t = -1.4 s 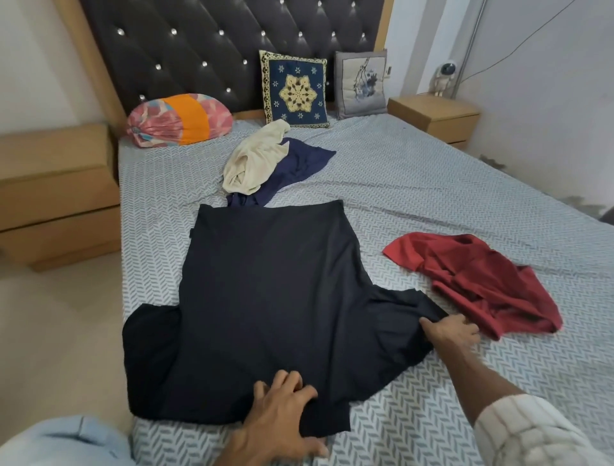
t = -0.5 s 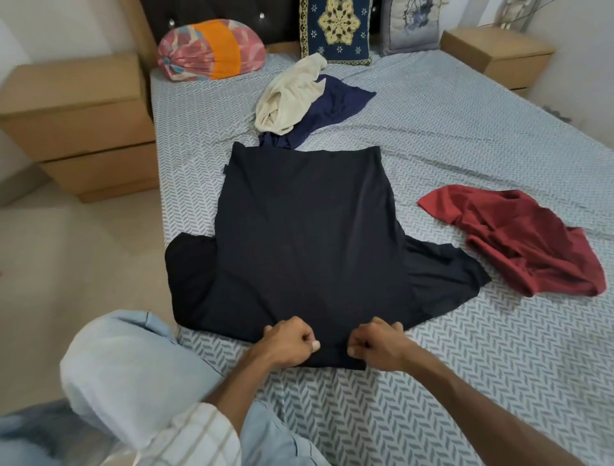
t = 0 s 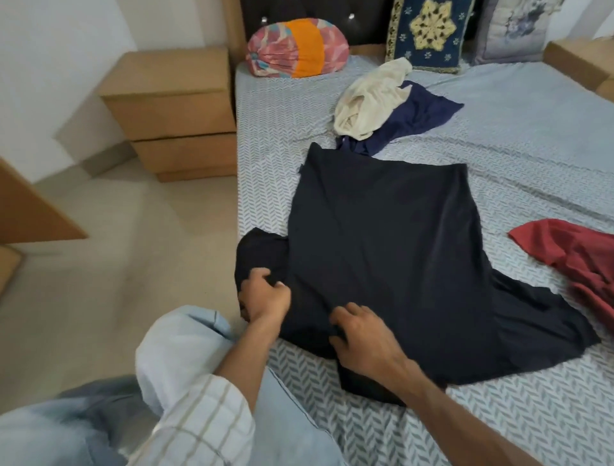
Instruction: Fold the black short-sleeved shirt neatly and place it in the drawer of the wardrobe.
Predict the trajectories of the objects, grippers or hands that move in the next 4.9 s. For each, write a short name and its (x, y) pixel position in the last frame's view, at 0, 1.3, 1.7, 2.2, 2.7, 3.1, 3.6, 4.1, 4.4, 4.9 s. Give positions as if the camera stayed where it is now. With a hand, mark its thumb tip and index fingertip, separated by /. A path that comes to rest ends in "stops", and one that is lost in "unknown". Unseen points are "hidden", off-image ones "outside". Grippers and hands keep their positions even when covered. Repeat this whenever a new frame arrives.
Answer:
black short-sleeved polo shirt: (389, 264) (384, 258) (394, 261) (400, 267) (410, 285) (386, 267) (386, 258) (389, 258) (397, 259) (404, 276)
left hand: (277, 285)/(271, 272) (348, 329)/(351, 301) (309, 344)/(307, 288) (309, 338)/(318, 314) (332, 280)/(331, 278) (342, 236)/(333, 243) (345, 233)/(336, 239) (340, 234)/(328, 237) (328, 243)/(322, 246) (322, 338)/(301, 330)
right hand: (332, 334)/(332, 320) (353, 280)/(354, 287) (373, 279)/(372, 268) (404, 272)/(407, 252) (384, 250)/(382, 242) (319, 184)/(326, 185) (355, 153)/(355, 157) (353, 170)/(363, 180) (358, 240)/(374, 238) (389, 266)/(397, 269)

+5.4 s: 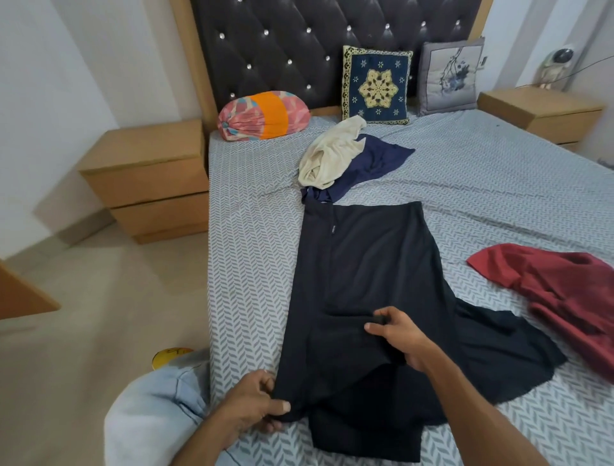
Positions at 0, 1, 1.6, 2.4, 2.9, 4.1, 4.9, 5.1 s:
black short-sleeved polo shirt: (369, 312) (367, 314) (366, 305) (360, 315) (367, 313) (357, 307) (353, 307) (353, 312)
left hand: (286, 414)/(272, 396) (371, 364)/(366, 349) (336, 309)/(354, 331) (326, 366)/(318, 353) (364, 311)/(358, 297) (350, 308)/(351, 312) (346, 311)/(336, 297) (344, 338)/(324, 335)
right hand: (364, 330)/(372, 320) (526, 352)/(576, 379) (365, 350)/(360, 324) (454, 427)/(436, 399) (397, 278)/(394, 277) (371, 218)/(369, 221) (391, 352)/(395, 322) (398, 402)/(388, 351)

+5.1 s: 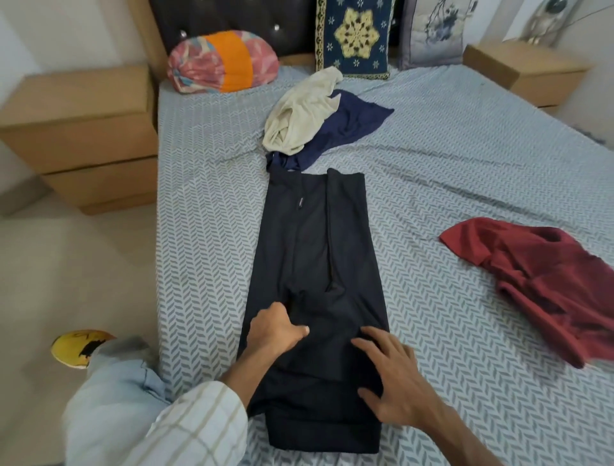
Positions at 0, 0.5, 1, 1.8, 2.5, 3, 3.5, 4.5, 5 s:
black short-sleeved polo shirt: (317, 298) (318, 301) (321, 302) (313, 300) (315, 273) (317, 264) (311, 253) (318, 284) (318, 299)
left hand: (306, 327)/(285, 323) (278, 320)/(267, 330) (265, 351)/(264, 352) (267, 251)/(255, 249) (285, 170)/(280, 171) (287, 175)/(280, 171) (269, 209)/(270, 199) (277, 216)/(268, 218) (265, 225)/(264, 210)
right hand: (359, 393)/(352, 339) (387, 403)/(363, 361) (411, 396)/(393, 377) (363, 236)/(370, 233) (350, 176)/(354, 177) (353, 180)/(354, 176) (369, 213)/(371, 203) (365, 219)/(371, 221) (381, 225)/(381, 219)

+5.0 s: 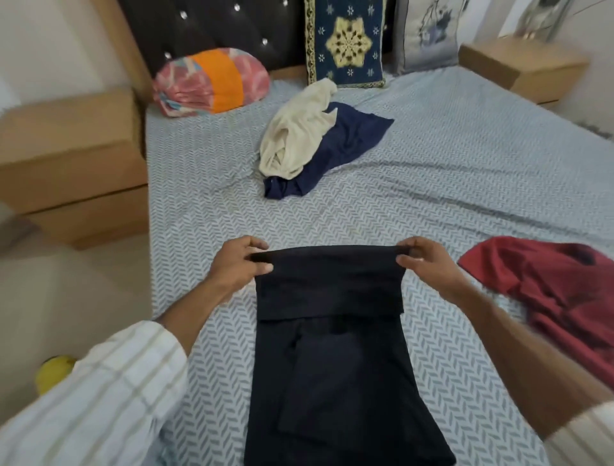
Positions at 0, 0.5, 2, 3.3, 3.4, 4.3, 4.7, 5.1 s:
black short-sleeved polo shirt: (336, 356) (351, 449) (342, 430) (305, 387) (306, 393) (309, 390) (304, 383) (305, 387)
left hand: (270, 273)/(268, 255) (237, 447)/(252, 444) (296, 390)/(259, 377) (208, 459)/(236, 456) outside (266, 427)/(264, 415) (389, 461)/(395, 435) (379, 452)/(384, 428)
right hand: (399, 262)/(398, 256) (447, 446)/(445, 441) (376, 383)/(399, 378) (384, 430)/(363, 432) (399, 455)/(373, 456) (380, 346)/(387, 341) (375, 324)/(376, 327) (373, 317)/(383, 320)

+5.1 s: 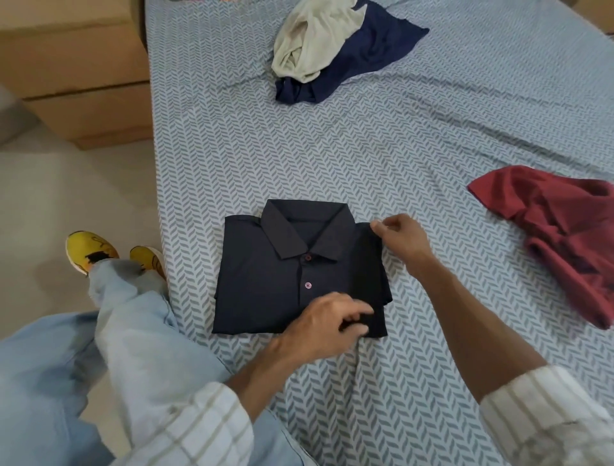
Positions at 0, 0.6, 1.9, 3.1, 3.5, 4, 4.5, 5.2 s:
black short-sleeved polo shirt: (302, 274) (305, 275) (122, 299) outside hidden hidden hidden hidden
left hand: (364, 326)/(371, 309) (261, 259)/(237, 256) outside outside unknown
right hand: (374, 221)/(383, 227) (346, 262)/(360, 260) (199, 246)/(190, 226) outside unknown

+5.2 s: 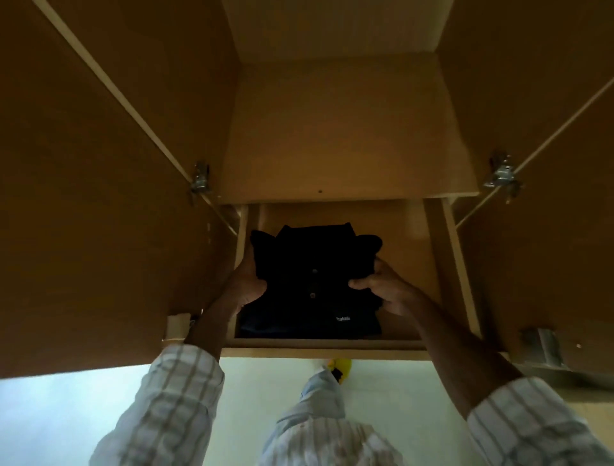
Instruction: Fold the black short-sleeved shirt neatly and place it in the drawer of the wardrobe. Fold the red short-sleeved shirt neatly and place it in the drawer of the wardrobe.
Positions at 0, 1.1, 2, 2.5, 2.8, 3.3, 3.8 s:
left hand: (265, 284)/(257, 241) (316, 308)/(318, 293) outside outside outside outside outside
right hand: (348, 288)/(348, 258) (381, 328)/(384, 307) outside outside outside outside outside

